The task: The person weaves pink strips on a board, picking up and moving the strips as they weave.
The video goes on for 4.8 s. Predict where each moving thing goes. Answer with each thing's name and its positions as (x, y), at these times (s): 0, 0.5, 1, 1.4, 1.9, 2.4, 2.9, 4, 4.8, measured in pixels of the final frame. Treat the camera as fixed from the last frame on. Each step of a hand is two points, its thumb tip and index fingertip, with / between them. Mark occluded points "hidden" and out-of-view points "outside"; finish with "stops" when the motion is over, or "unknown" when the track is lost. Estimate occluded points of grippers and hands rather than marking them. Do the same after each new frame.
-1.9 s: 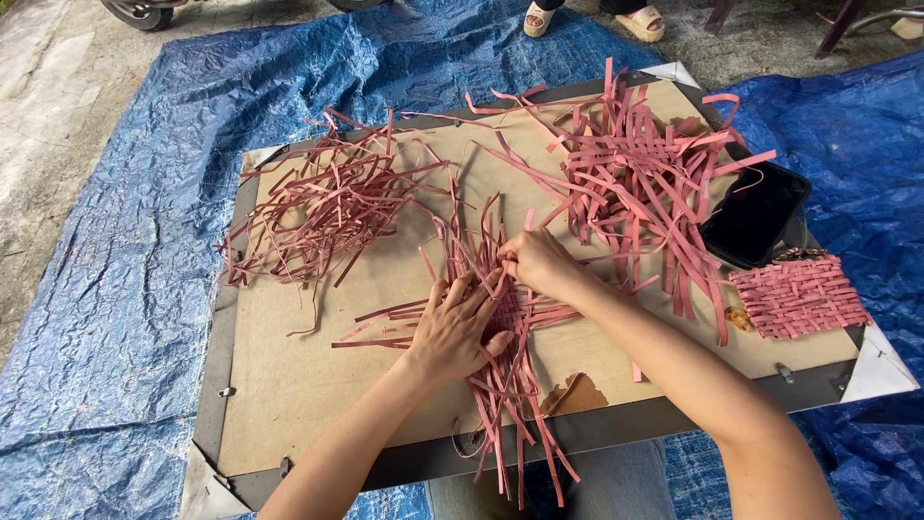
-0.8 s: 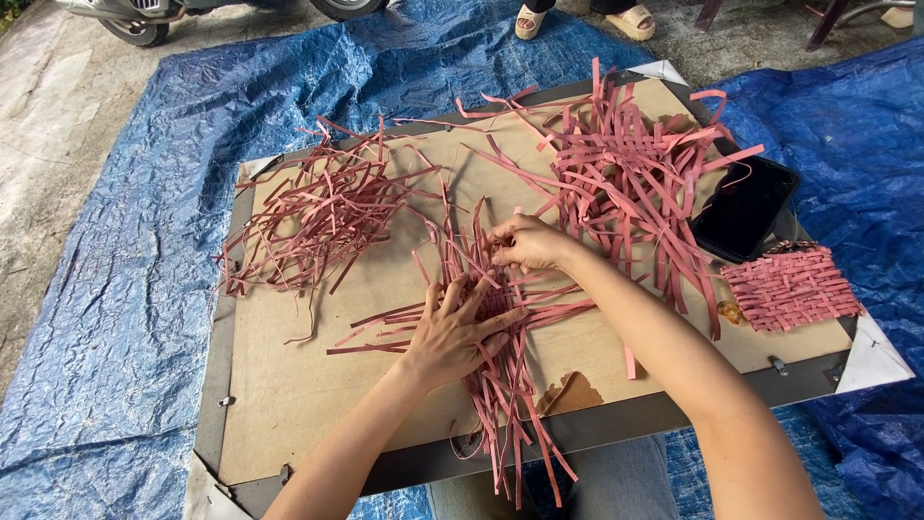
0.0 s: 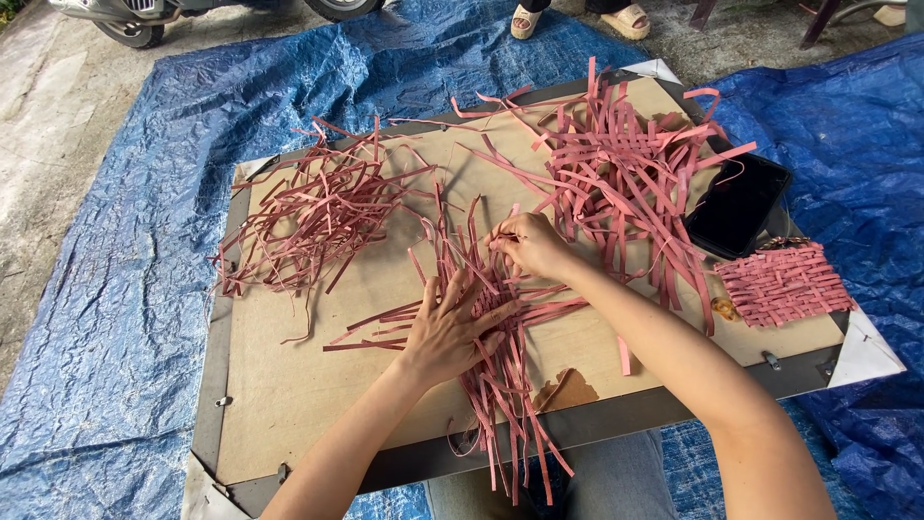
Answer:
left hand: (497, 336)/(515, 305) (483, 279)/(486, 261) (485, 267)/(475, 262) (473, 262)/(469, 255) (489, 263)/(482, 254) (481, 259)/(475, 258) (496, 262)/(487, 256) (491, 262)/(489, 251) (487, 267)/(476, 234)

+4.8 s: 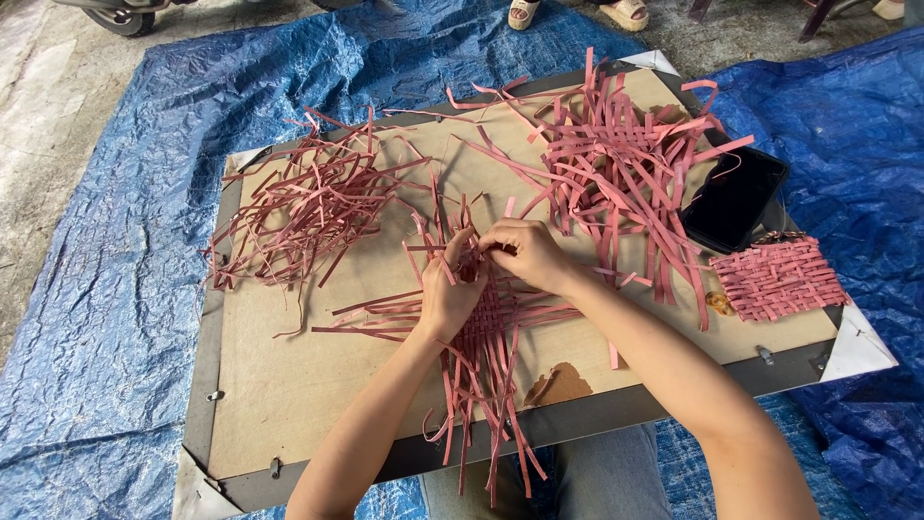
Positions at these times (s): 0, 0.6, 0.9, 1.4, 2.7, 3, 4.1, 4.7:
left hand: (483, 266)/(472, 232) (464, 270)/(477, 240) (469, 266)/(472, 256) (463, 280)/(468, 275) (467, 286)/(470, 277) (467, 286)/(468, 277) (458, 290)/(478, 279) (466, 276)/(475, 270)
right hand: (490, 250)/(475, 248) (488, 253)/(476, 240) (492, 253)/(474, 243) (510, 245)/(504, 239) (520, 314)/(525, 303) (516, 314)/(513, 298) (481, 270)/(476, 268) (481, 263)/(480, 264)

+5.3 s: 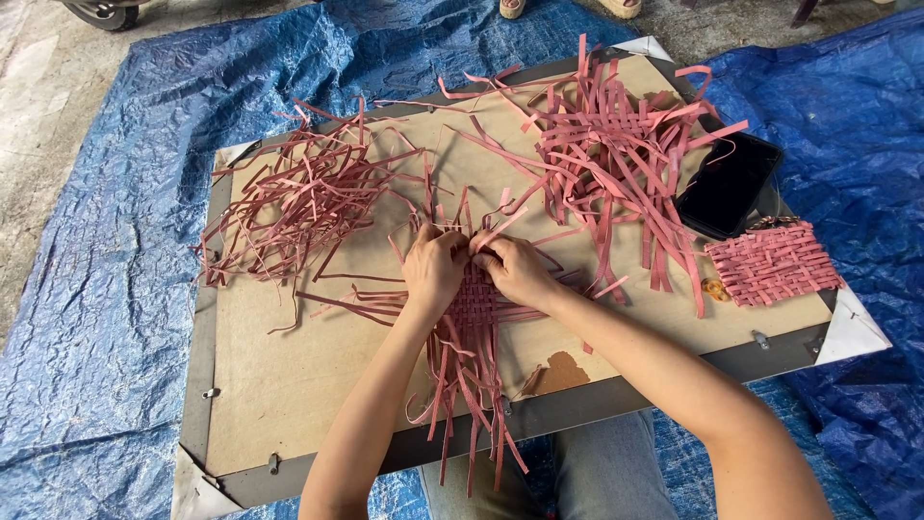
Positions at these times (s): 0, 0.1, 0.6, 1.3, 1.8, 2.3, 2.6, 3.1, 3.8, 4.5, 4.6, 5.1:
left hand: (466, 252)/(465, 245) (469, 250)/(465, 247) (473, 245)/(469, 246) (454, 238)/(457, 244) (459, 255)/(472, 233) (442, 252)/(448, 244) (446, 251)/(452, 242) (447, 258)/(460, 253) (455, 265)/(450, 264) (455, 258)/(449, 248) stops

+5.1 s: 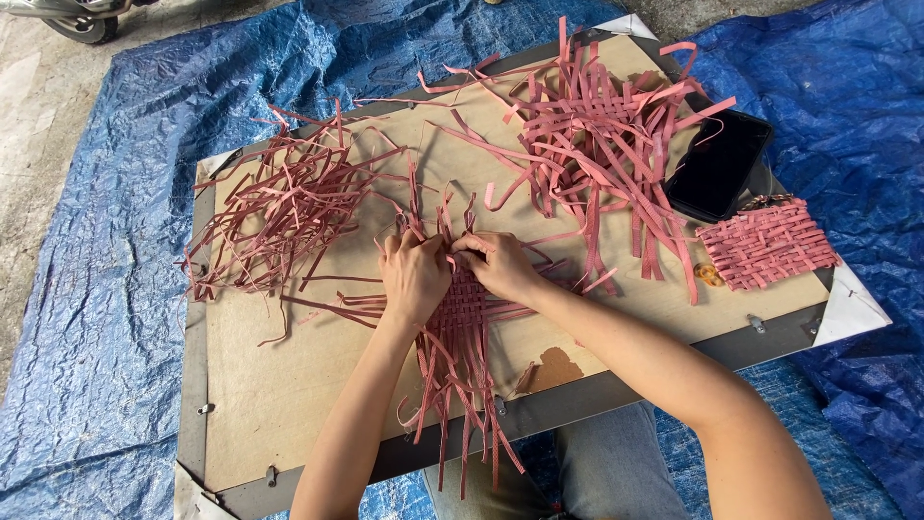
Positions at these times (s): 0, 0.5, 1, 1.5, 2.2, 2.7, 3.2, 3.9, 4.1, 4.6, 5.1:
left hand: (440, 255)/(442, 248) (444, 248)/(443, 246) (434, 257)/(442, 248) (422, 248)/(425, 242) (426, 268)/(432, 260) (436, 257)/(436, 253) (419, 251)/(424, 243) (415, 263)/(418, 263) (414, 263)/(414, 261) (401, 262)/(387, 229) (425, 252)/(413, 253)
right hand: (458, 252)/(449, 252) (451, 252)/(445, 251) (449, 252)/(446, 256) (451, 257)/(451, 249) (447, 252)/(445, 254) (445, 253)/(445, 255) (447, 259)/(432, 254) (441, 248)/(435, 256) (439, 247)/(430, 245) (437, 252)/(434, 254) (436, 253)/(434, 256)

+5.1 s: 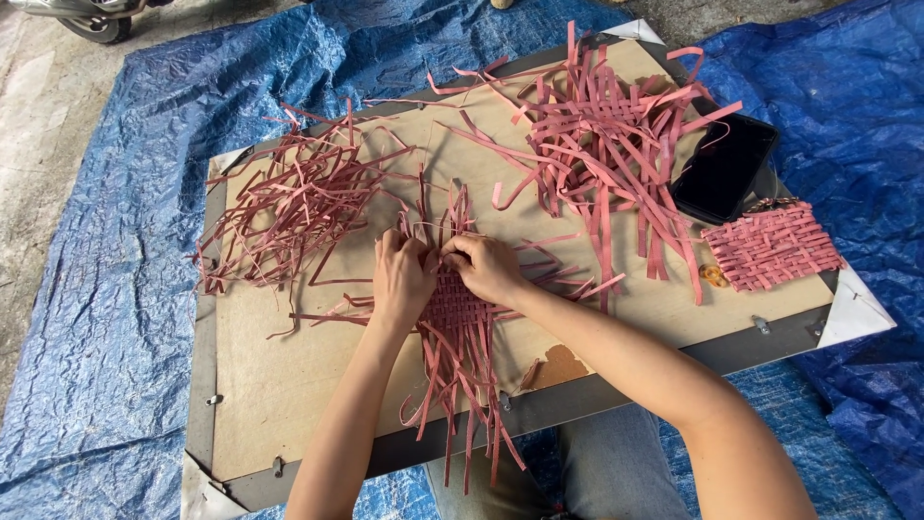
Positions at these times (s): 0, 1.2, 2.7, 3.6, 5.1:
left hand: (434, 255)/(421, 255) (432, 258)/(422, 241) (421, 270)/(424, 258) (400, 274)/(410, 260) (397, 270)/(415, 257)
right hand: (445, 256)/(443, 258) (447, 253)/(446, 258) (427, 253)/(427, 260) (427, 261)/(427, 268) (422, 269)/(423, 264)

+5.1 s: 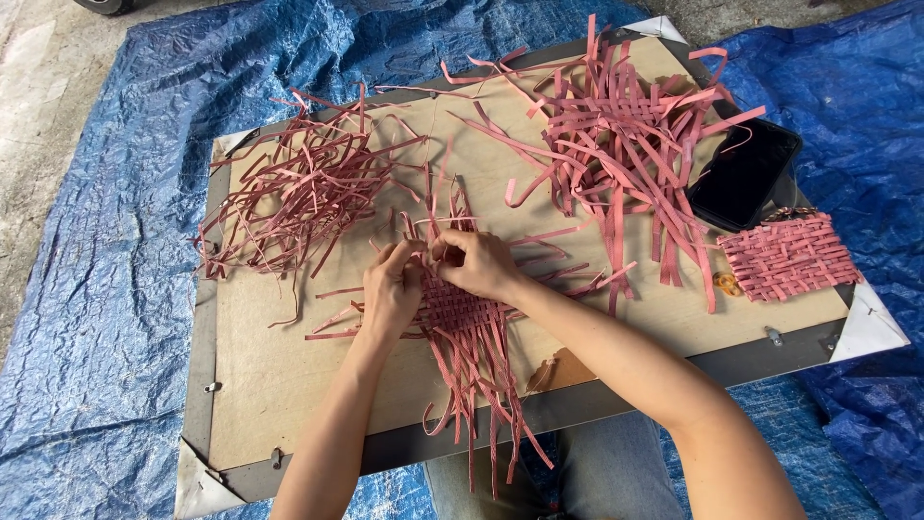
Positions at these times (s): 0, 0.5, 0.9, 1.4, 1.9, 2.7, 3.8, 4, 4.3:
left hand: (408, 264)/(427, 251) (398, 269)/(414, 261) (404, 265)/(399, 251) (411, 259)/(410, 251) (421, 256)/(402, 232) (412, 270)/(421, 260) (387, 281)/(394, 275) (419, 278)/(421, 282) (410, 284)/(420, 277)
right hand: (434, 264)/(435, 259) (431, 259)/(437, 263) (420, 263)/(421, 258) (424, 259)/(429, 264) (425, 260)/(423, 259) (428, 255)/(434, 263) (436, 272)/(431, 262) (441, 272)/(430, 260) (465, 280)/(448, 276)

